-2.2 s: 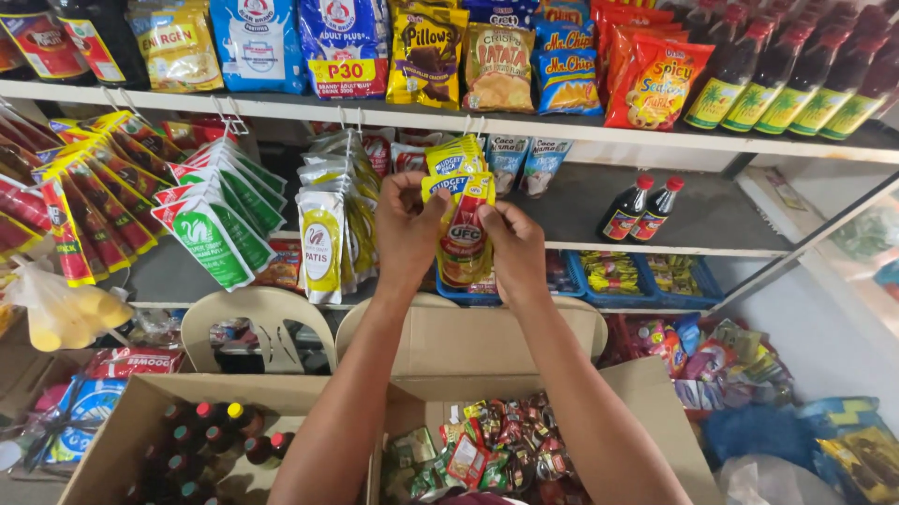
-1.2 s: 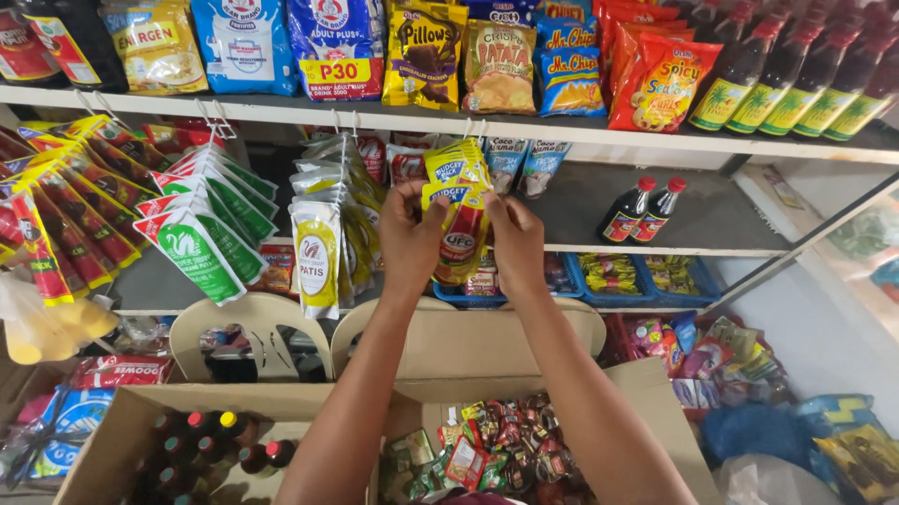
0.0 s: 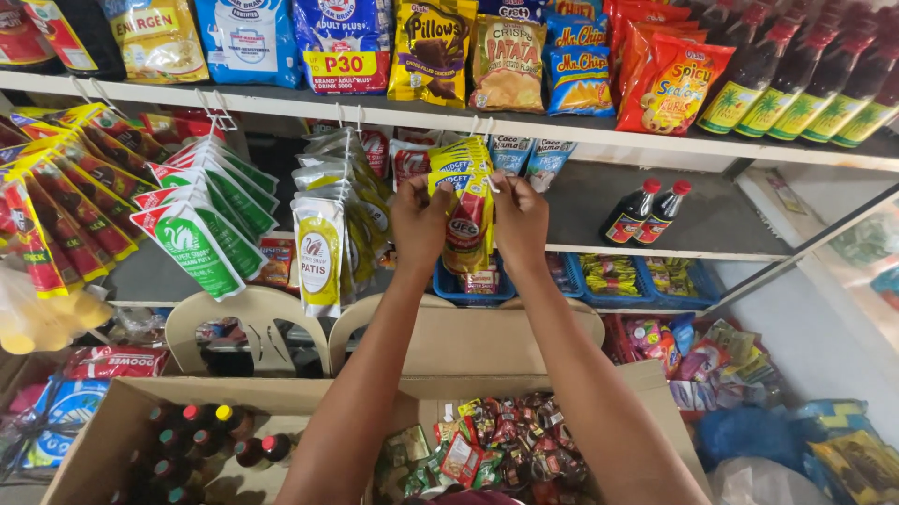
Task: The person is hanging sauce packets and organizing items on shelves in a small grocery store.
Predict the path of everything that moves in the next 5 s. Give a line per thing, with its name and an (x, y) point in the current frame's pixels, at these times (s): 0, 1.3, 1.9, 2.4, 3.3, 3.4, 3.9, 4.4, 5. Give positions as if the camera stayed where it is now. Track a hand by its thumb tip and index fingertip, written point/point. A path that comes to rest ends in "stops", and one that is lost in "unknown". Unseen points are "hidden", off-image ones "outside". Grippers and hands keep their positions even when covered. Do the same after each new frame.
yellow UFC ketchup packet: (464, 224) (482, 196) stops
yellow UFC ketchup packet: (469, 408) (469, 408) (469, 408) (469, 408) (475, 445) (474, 449) (474, 462) (486, 482) (504, 456)
left hand: (446, 185)/(439, 181) (457, 372)/(445, 361) (459, 501)/(440, 488) outside (472, 463)/(463, 447) (477, 458)/(465, 452) (456, 490)/(452, 490) outside (483, 445)/(487, 453)
right hand: (496, 181)/(488, 178) (494, 331)/(501, 323) (517, 498)/(517, 496) outside (479, 494)/(479, 484) (478, 496)/(478, 487) (475, 503)/(470, 501) (489, 486)/(487, 486) (515, 453)/(514, 455)

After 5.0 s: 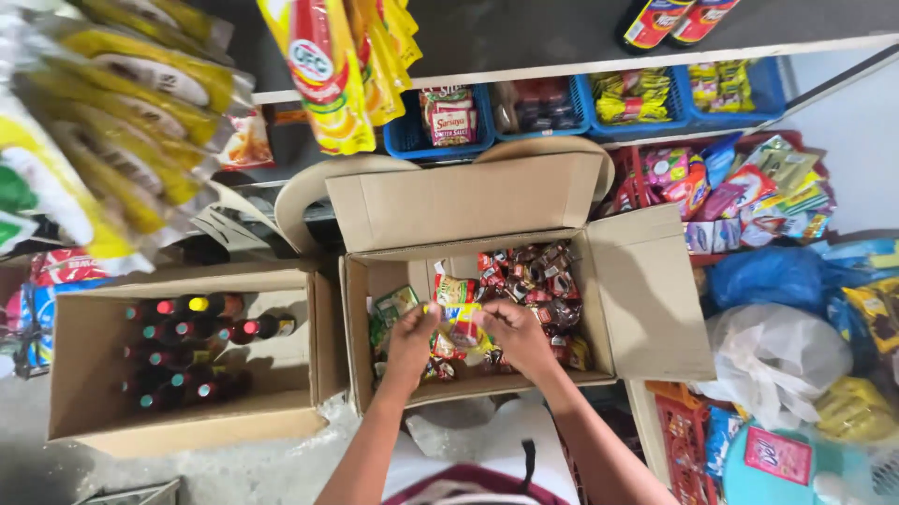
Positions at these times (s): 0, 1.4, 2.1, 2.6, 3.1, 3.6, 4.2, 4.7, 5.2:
yellow UFC ketchup packet: (461, 327) (297, 15) (294, 8) (271, 6) (268, 29) (306, 8) outside (345, 33) (345, 33)
left hand: (437, 311)/(445, 318) outside outside outside outside outside outside (318, 263)/(297, 242) (351, 384)/(343, 383)
right hand: (478, 317)/(478, 318) outside outside outside outside outside outside (424, 215)/(428, 217) (428, 343)/(425, 341)

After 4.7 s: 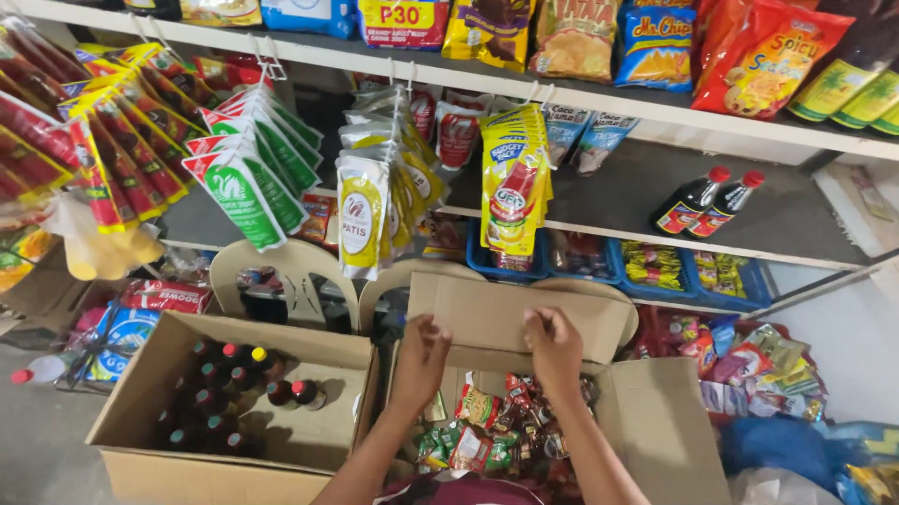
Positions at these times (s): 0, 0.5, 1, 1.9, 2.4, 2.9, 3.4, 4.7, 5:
left hand: (446, 335)/(431, 318) (404, 464)/(394, 463) outside outside outside outside outside (81, 195)/(89, 197) (38, 196)/(54, 200)
right hand: (530, 315)/(529, 318) (491, 429)/(487, 429) (483, 470)/(478, 468) outside outside (192, 504)/(200, 495) (111, 406)/(116, 397) (48, 295)/(63, 288) (54, 287)/(65, 282)

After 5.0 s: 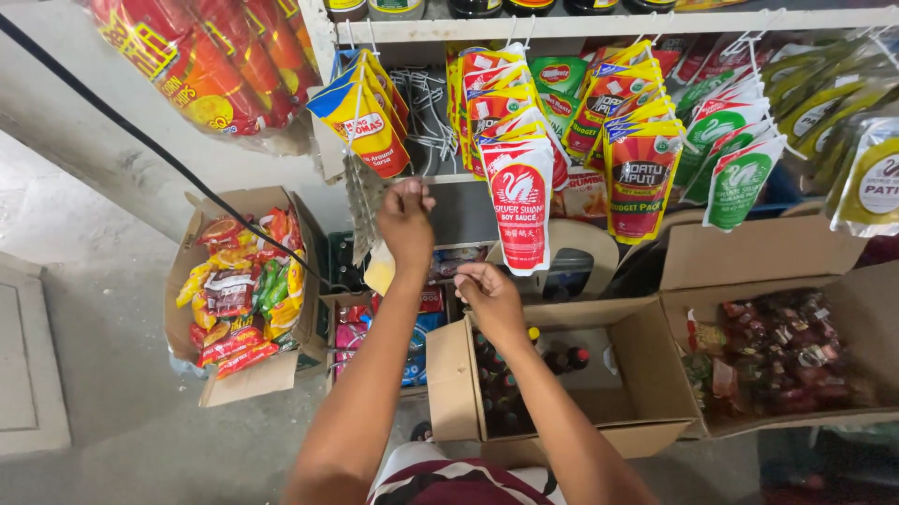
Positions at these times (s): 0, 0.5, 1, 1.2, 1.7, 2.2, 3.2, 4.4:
white wire hook: (426, 171) (421, 217) (434, 198) (437, 195) (456, 218) (449, 222) hidden (460, 315)
bunch of white wire hooks: (435, 133) (435, 133) (435, 133) (435, 133) (435, 133) (422, 152) (432, 160) (384, 258)
left hand: (414, 182)/(421, 183) (409, 248)/(414, 238) (412, 273)/(413, 267) (412, 271)/(414, 265) (426, 193)/(416, 185) (436, 163)/(413, 165) (438, 179)/(427, 176) (391, 253)/(390, 253)
right hand: (459, 278)/(458, 270) (419, 229)/(416, 224) (428, 203)/(423, 197) (432, 204)/(429, 199) (458, 215)/(453, 215) (449, 231)/(443, 227) (453, 227)/(452, 217) (466, 307)/(461, 298)

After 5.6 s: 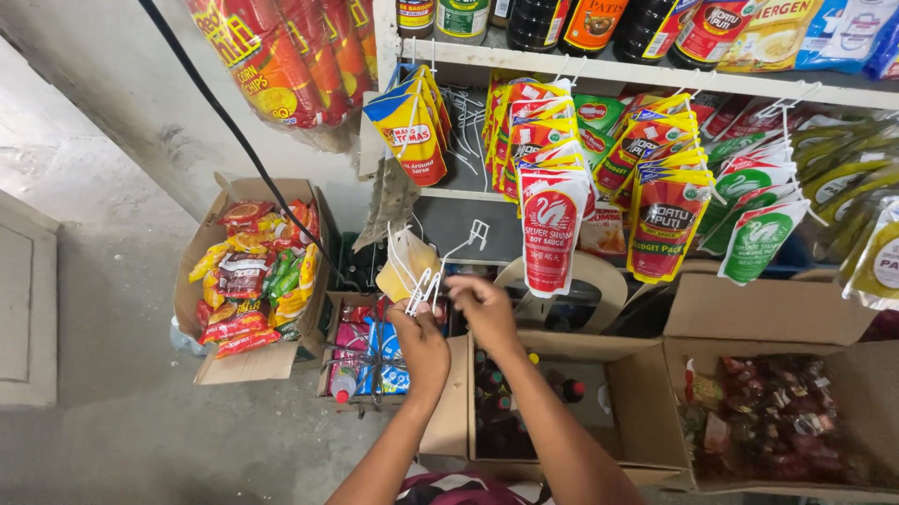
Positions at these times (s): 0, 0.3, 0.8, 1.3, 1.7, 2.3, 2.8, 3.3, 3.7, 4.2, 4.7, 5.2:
bunch of white wire hooks: (426, 285) (419, 320) (400, 345) (401, 349) (405, 357) (405, 374) (452, 364) (489, 208) (467, 96) stops
white wire display hook: hidden hidden (482, 129) (482, 129) (482, 129) (479, 131) (483, 225) (565, 367) (578, 376) (611, 422) outside outside
white wire hook with rectangular bracket: hidden hidden (479, 117) (479, 117) (479, 117) (474, 123) (461, 207) (542, 340) (556, 342) (582, 361) outside outside
left hand: (421, 306)/(419, 305) (413, 333)/(412, 335) (396, 358)/(394, 358) (394, 360)/(393, 362) (395, 366)/(394, 367) (395, 382)/(394, 380) (430, 360)/(426, 356) (484, 221)/(466, 198) (486, 299)/(481, 287) (592, 403)/(594, 372) outside outside
right hand: (457, 292)/(449, 282) (476, 195)/(481, 178) (460, 170)/(478, 158) (478, 178)/(484, 173) (482, 182)/(494, 169) (492, 170)/(504, 160) (501, 280)/(505, 278) (589, 433)/(593, 431) (584, 438)/(584, 440) (616, 492)/(618, 483) outside outside

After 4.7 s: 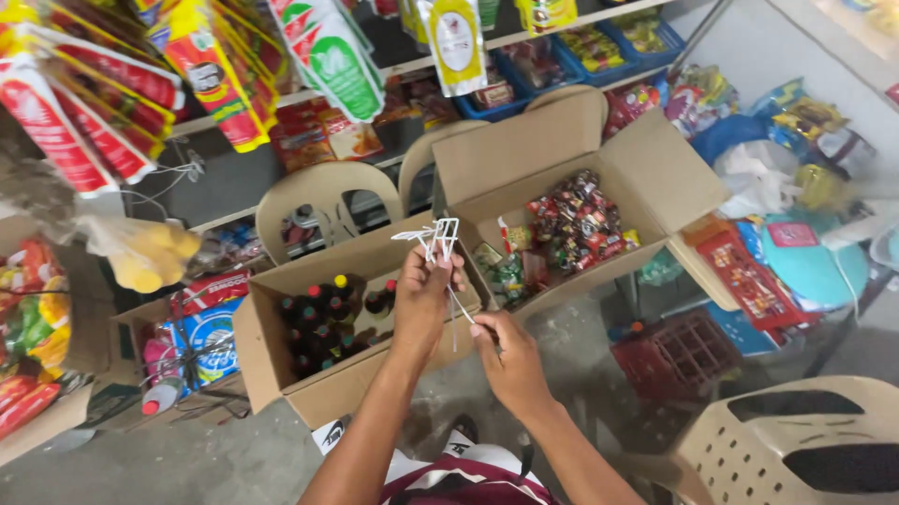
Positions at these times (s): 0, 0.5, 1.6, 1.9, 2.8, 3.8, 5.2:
white wire display hook: (447, 278) (543, 249) (721, 78) (769, 60) outside outside outside
white wire hook with rectangular bracket: (442, 241) (563, 236) (646, 58) (695, 32) (608, 116) (598, 126) outside
left hand: (444, 259)/(446, 250) (592, 285)/(580, 239) (675, 44)/(673, 44) (730, 18)/(722, 13) (631, 110)/(619, 109) (621, 129)/(601, 117) outside
right hand: (477, 328)/(480, 319) (589, 289)/(580, 293) (724, 92)/(727, 82) (739, 36)/(748, 19) outside outside (698, 95)/(685, 100)

